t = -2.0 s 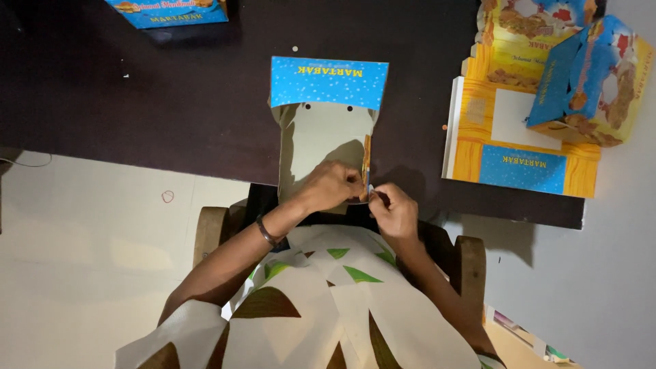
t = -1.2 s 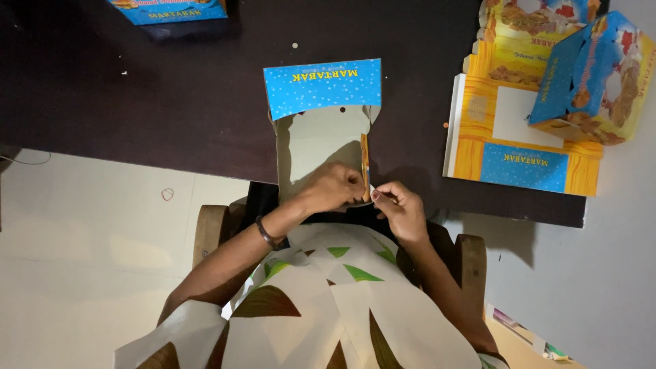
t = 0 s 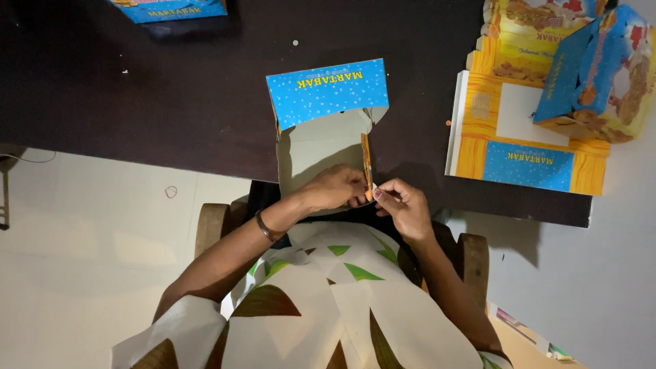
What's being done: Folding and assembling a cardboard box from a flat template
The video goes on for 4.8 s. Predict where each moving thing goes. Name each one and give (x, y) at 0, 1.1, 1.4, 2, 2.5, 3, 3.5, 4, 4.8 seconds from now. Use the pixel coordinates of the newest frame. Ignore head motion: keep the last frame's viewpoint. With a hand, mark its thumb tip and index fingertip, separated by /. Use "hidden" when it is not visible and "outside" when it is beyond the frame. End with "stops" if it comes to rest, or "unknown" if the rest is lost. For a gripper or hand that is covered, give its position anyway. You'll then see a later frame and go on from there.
left hand: (370, 188)/(367, 199) (368, 189)/(363, 195) (370, 188)/(365, 195) (375, 188)/(366, 196) (373, 188)/(371, 193) (370, 191)/(362, 191) (374, 195)/(366, 187) (374, 194)/(365, 185) (382, 185)/(364, 193)
right hand: (375, 191)/(376, 191) (381, 190)/(384, 173) (380, 190)/(384, 174) (381, 196)/(380, 186) (377, 212)/(372, 209) (378, 199)/(384, 201) (386, 182)/(384, 185) (383, 186)/(378, 180) (387, 189)/(383, 189)

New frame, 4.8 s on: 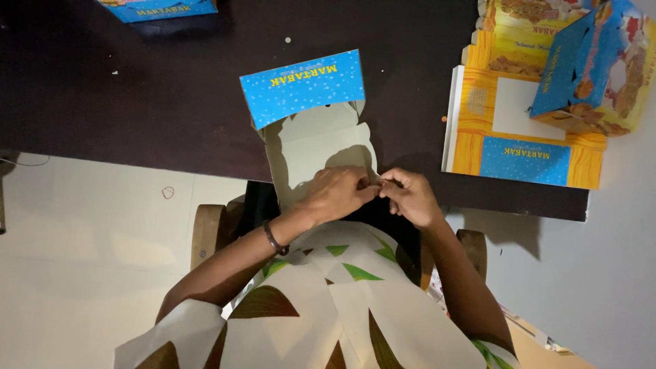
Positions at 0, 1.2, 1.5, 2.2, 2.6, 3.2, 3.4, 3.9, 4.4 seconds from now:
left hand: (378, 183)/(361, 192) (372, 182)/(367, 184) (374, 182)/(364, 192) (367, 174)/(369, 192) (372, 178)/(367, 191) (382, 176)/(369, 190) (382, 176)/(368, 190) (384, 181)/(367, 192) (383, 184)/(370, 193)

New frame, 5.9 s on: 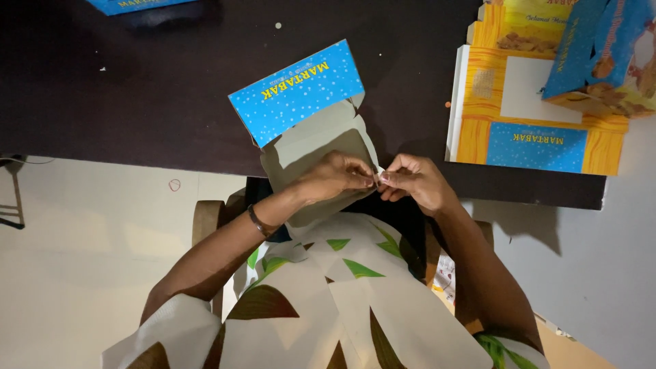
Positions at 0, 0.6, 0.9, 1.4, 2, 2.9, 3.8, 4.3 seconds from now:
blue and yellow Martabak cardboard box: (309, 132) (306, 133) (307, 134) (303, 129) (307, 130) (317, 129) (322, 92) (273, 131)
left hand: (376, 185)/(378, 182) (374, 179)/(375, 176) (372, 177)/(374, 178) (374, 173)/(370, 172) (372, 168)/(365, 166) (321, 176)/(324, 167) (338, 171)/(338, 170) (345, 156)/(343, 155)
right hand: (383, 179)/(382, 178) (381, 175)/(378, 175) (381, 176)/(378, 176) (381, 176)/(381, 171) (382, 180)/(388, 168) (381, 166)/(393, 168) (389, 84)/(401, 75) (401, 120)/(395, 116)

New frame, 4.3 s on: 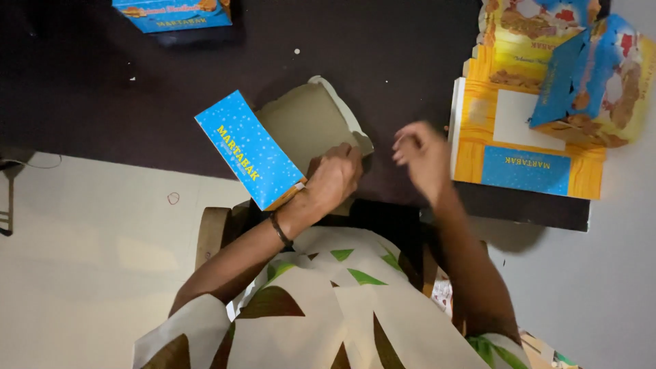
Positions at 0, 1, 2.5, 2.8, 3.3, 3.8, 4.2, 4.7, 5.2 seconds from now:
left hand: (353, 170)/(352, 168) (355, 163)/(359, 147) (358, 152)/(359, 149) (358, 153)/(359, 147) (360, 153)/(363, 148) (361, 158)/(361, 154) (358, 158)/(359, 156) (359, 158)/(362, 150) (358, 155)/(362, 148)
right hand: (406, 140)/(400, 135) (367, 169)/(362, 166) (368, 160)/(368, 156) (367, 165)/(367, 161) (368, 162)/(366, 162) stops

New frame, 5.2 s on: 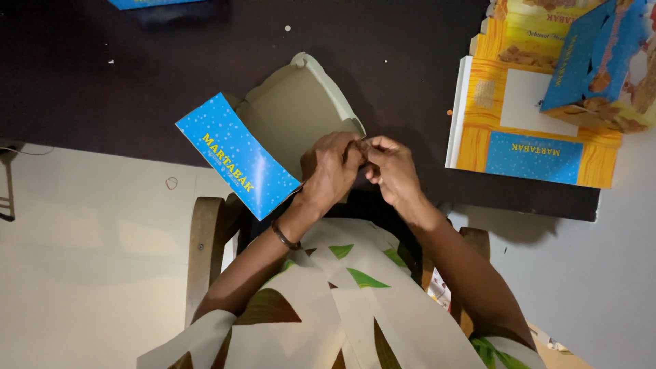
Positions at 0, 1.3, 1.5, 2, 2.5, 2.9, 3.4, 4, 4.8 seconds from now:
left hand: (355, 145)/(358, 137) (359, 149)/(359, 140) (359, 149)/(360, 138) (364, 154)/(364, 141) (363, 154)/(363, 143) (365, 157)/(361, 154) (359, 153)/(369, 147) (362, 155)/(368, 142) (362, 158)/(368, 151)
right hand: (364, 147)/(361, 146) (367, 153)/(365, 151) (367, 151)/(365, 151) (371, 152)/(367, 148) (369, 154)/(366, 151) stops

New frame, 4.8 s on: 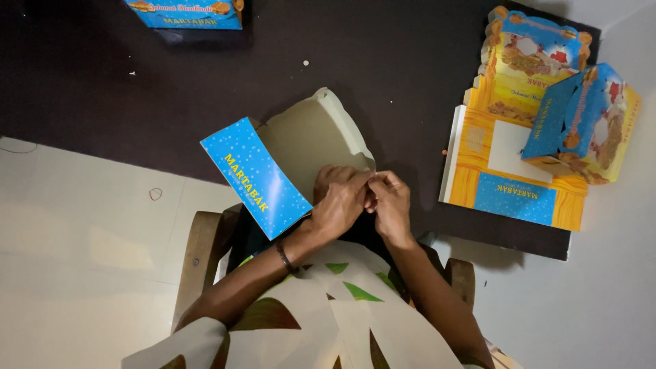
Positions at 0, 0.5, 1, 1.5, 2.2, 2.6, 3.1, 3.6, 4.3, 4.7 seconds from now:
blue and yellow Martabak cardboard box: (292, 162) (291, 160) (293, 158) (291, 154) (289, 146) stops
left hand: (366, 183)/(373, 177) (365, 189)/(365, 179) (366, 187)/(366, 185) (364, 187)/(354, 195) (343, 203)/(351, 196) (341, 204)/(348, 200) (350, 202)/(348, 197) (348, 204)/(347, 198) (345, 193)/(347, 196) (346, 198)/(348, 197)
right hand: (369, 181)/(368, 181) (374, 190)/(368, 189) (373, 186)/(371, 185) (373, 186)/(371, 185) (359, 183)/(356, 180) (352, 184)/(348, 180) (350, 189)/(349, 181) (364, 177)/(348, 169) (380, 187)/(373, 169) (376, 193)/(376, 169)

